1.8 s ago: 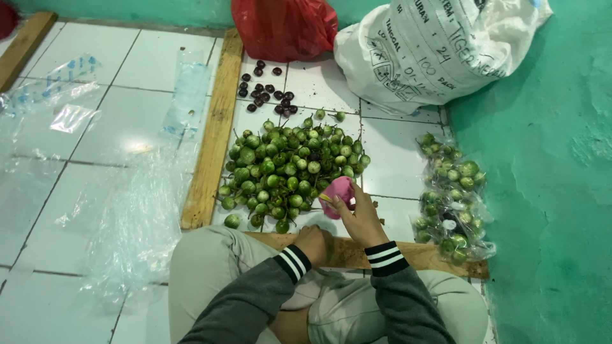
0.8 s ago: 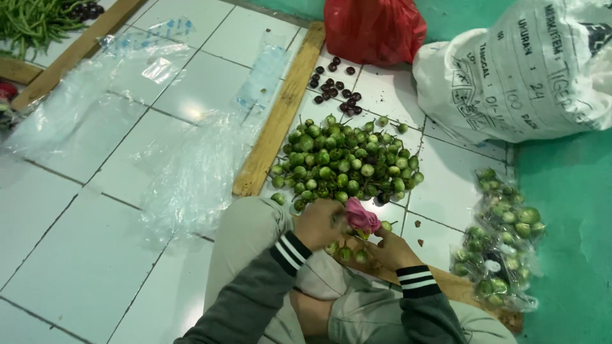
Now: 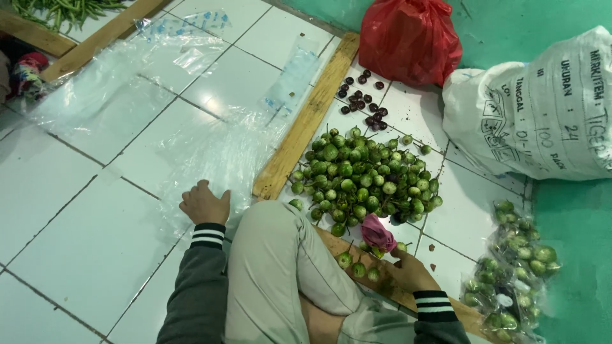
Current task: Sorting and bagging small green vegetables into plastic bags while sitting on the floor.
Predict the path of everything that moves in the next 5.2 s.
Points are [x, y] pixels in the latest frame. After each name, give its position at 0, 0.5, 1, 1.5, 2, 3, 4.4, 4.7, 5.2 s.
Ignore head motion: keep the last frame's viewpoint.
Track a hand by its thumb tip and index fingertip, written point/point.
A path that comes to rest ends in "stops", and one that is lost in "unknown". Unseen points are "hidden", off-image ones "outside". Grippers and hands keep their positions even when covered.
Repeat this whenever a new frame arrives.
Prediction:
small clear plastic bag: hidden [226, 164] [366, 196] [387, 217] [382, 218] [393, 242] [377, 240] [389, 234] [379, 223]
left hand: [229, 191]/[207, 184] [225, 177]/[226, 177] [354, 214]/[353, 215] [370, 249]/[371, 223] [366, 223]/[355, 210] [396, 266]/[397, 234] [368, 237]/[375, 233] [372, 240]/[379, 237] [367, 217]/[366, 220]
right hand: [382, 260]/[393, 252] [391, 251]/[396, 248] [390, 238]/[369, 233] [387, 239]/[378, 230] [373, 258]/[369, 247] [398, 242]/[395, 237] [380, 248]/[381, 235] [402, 243]/[409, 228] [380, 274]/[390, 278]

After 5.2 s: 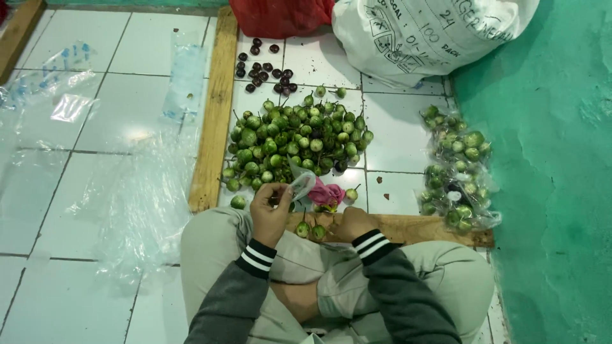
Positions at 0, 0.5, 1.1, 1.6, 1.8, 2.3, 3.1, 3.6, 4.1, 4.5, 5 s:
small clear plastic bag: [302, 186] [297, 185] [312, 202] [304, 200] [303, 198] [301, 199] [314, 203] [310, 200] [306, 200] [300, 199] [309, 203]
small round green eggplant: [334, 229] [327, 220] [317, 203] hidden hidden hidden hidden hidden hidden hidden hidden
small round green eggplant: [318, 232] [318, 232] [318, 232] [318, 232] [316, 230] [321, 230] [315, 205] hidden hidden hidden hidden
small round green eggplant: [303, 230] [303, 230] [303, 230] [303, 230] [303, 230] [303, 230] [303, 230] [303, 230] [304, 221] [312, 232] [309, 207]
left hand: [288, 187]/[290, 189] [282, 188]/[284, 187] [307, 199]/[312, 199] [286, 192]/[292, 191] [287, 192]/[291, 191] [284, 190]/[290, 189] [306, 202]/[309, 202] [300, 198]/[303, 197] [291, 190]/[293, 191] [285, 191]/[288, 193] [296, 198]/[299, 199]
right hand: [335, 228]/[347, 227] [333, 229]/[347, 229] [314, 207]/[316, 193] [335, 193]/[327, 188] [321, 230]/[324, 222] [311, 237]/[318, 224] [319, 215]/[321, 192] [318, 203]/[320, 192] [297, 223]/[308, 223] [306, 243]/[314, 235] [303, 213]/[312, 197]

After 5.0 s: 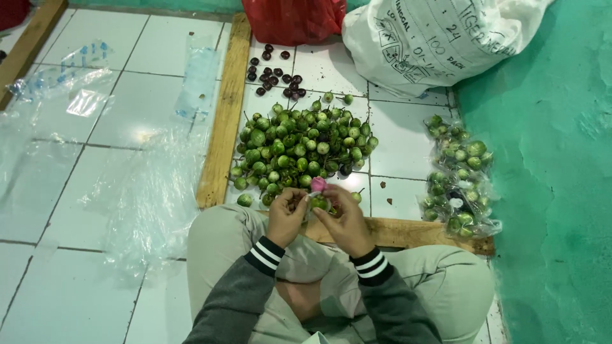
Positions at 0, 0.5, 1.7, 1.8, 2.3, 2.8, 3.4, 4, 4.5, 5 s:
small clear plastic bag: [317, 202] [318, 206] [324, 229] [328, 228] [328, 206] [340, 216] [335, 223] [331, 228] [364, 193] [330, 235]
left hand: [304, 196]/[306, 198] [309, 201]/[310, 201] [309, 223]/[324, 217] [314, 227]/[326, 225] [318, 201]/[331, 193] [345, 235]/[353, 233] [335, 221]/[330, 230] [323, 230]/[320, 238] [341, 205]/[351, 209] [333, 215]/[334, 223]
right hand: [312, 210]/[320, 195] [316, 215]/[318, 201] [336, 228]/[331, 217] [344, 226]/[335, 210] [324, 217]/[325, 187] [344, 200]/[339, 210] [339, 224]/[331, 206] [335, 225]/[333, 236] [339, 228]/[340, 244] [334, 215]/[327, 218]

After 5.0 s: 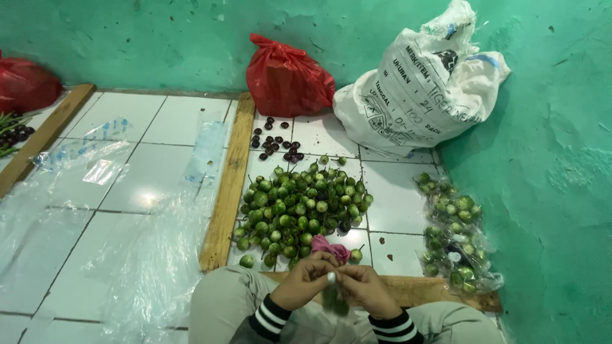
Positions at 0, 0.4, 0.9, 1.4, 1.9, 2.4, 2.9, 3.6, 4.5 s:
pink cloth: [330, 249] [330, 249] [330, 249] [330, 249] [330, 249] [330, 249] [330, 249] [330, 249] [335, 266]
small clear plastic bag: [334, 294] [341, 273] [340, 263] [337, 264] [352, 256] [415, 241] [427, 256] stops
left hand: [335, 273]/[337, 282] [337, 262]/[343, 252] [337, 260]/[338, 256] [335, 258]/[333, 265] [326, 251]/[332, 252] [407, 241]/[392, 227] [413, 265]/[404, 248] [321, 255]/[302, 226] [328, 251]/[326, 250]
right hand: [336, 274]/[329, 277] [343, 259]/[337, 254] [340, 262]/[342, 241] [335, 260]/[340, 249] [339, 256]/[345, 264] [424, 234]/[429, 239] [446, 238]/[452, 250] [355, 259]/[360, 251] [333, 238]/[327, 251]

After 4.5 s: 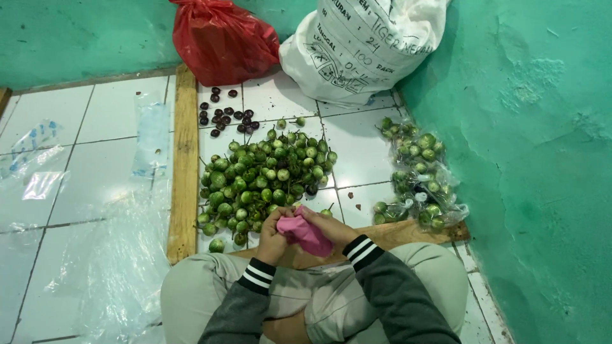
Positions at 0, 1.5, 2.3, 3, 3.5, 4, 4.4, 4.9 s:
pink cloth: [306, 233] [354, 186] [329, 199] [323, 193] [315, 202] [310, 209] [314, 195] [315, 198]
small yellow-green knife: hidden [367, 174] [347, 181] [339, 192] [328, 197] [320, 210] [323, 195] [327, 197]
small round green eggplant: hidden [322, 207] [317, 201] [320, 205] [314, 209] [308, 213] [305, 216] hidden
left hand: [296, 220]/[292, 220] [327, 208]/[324, 206] [318, 209]/[316, 192] [311, 203]/[315, 200] [309, 204]/[316, 204] [318, 218]/[317, 216] [304, 205]/[309, 206] [306, 210]/[303, 215]
right hand: [296, 207]/[297, 219] [355, 190]/[362, 177] [341, 179]/[329, 178] [329, 186]/[325, 195] [317, 196]/[316, 207] [314, 214]/[311, 206] [311, 207]/[305, 206] [314, 197]/[319, 203]

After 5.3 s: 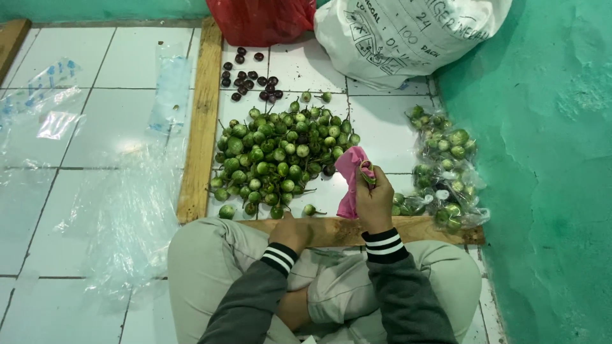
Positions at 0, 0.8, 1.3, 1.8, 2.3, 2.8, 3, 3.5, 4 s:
pink cloth: [350, 177] [365, 169] [356, 168] [320, 187] [320, 185] [329, 189] [321, 188] [317, 192] [323, 197]
small yellow-green knife: [367, 177] [386, 166] [379, 164] [332, 180] [340, 181] [349, 180] [330, 180] [324, 188] [334, 189]
small pale green eggplant: [309, 210] [309, 198] [310, 191] [313, 189] [316, 185] [320, 182] hidden hidden hidden
left hand: [307, 227]/[286, 216] [312, 210]/[311, 199] [317, 191]/[319, 189] [318, 184]/[321, 184] [313, 181]/[315, 173] [313, 180]/[318, 176] [313, 182]/[314, 179] [307, 181]/[311, 183] [318, 197]/[315, 183]
right hand: [360, 171]/[359, 178] [379, 159]/[371, 176] [369, 156]/[362, 170] [321, 186]/[321, 173] [324, 173]/[318, 178] [342, 175]/[330, 178] [312, 184]/[313, 169] [316, 190]/[314, 175] [324, 190]/[319, 185]

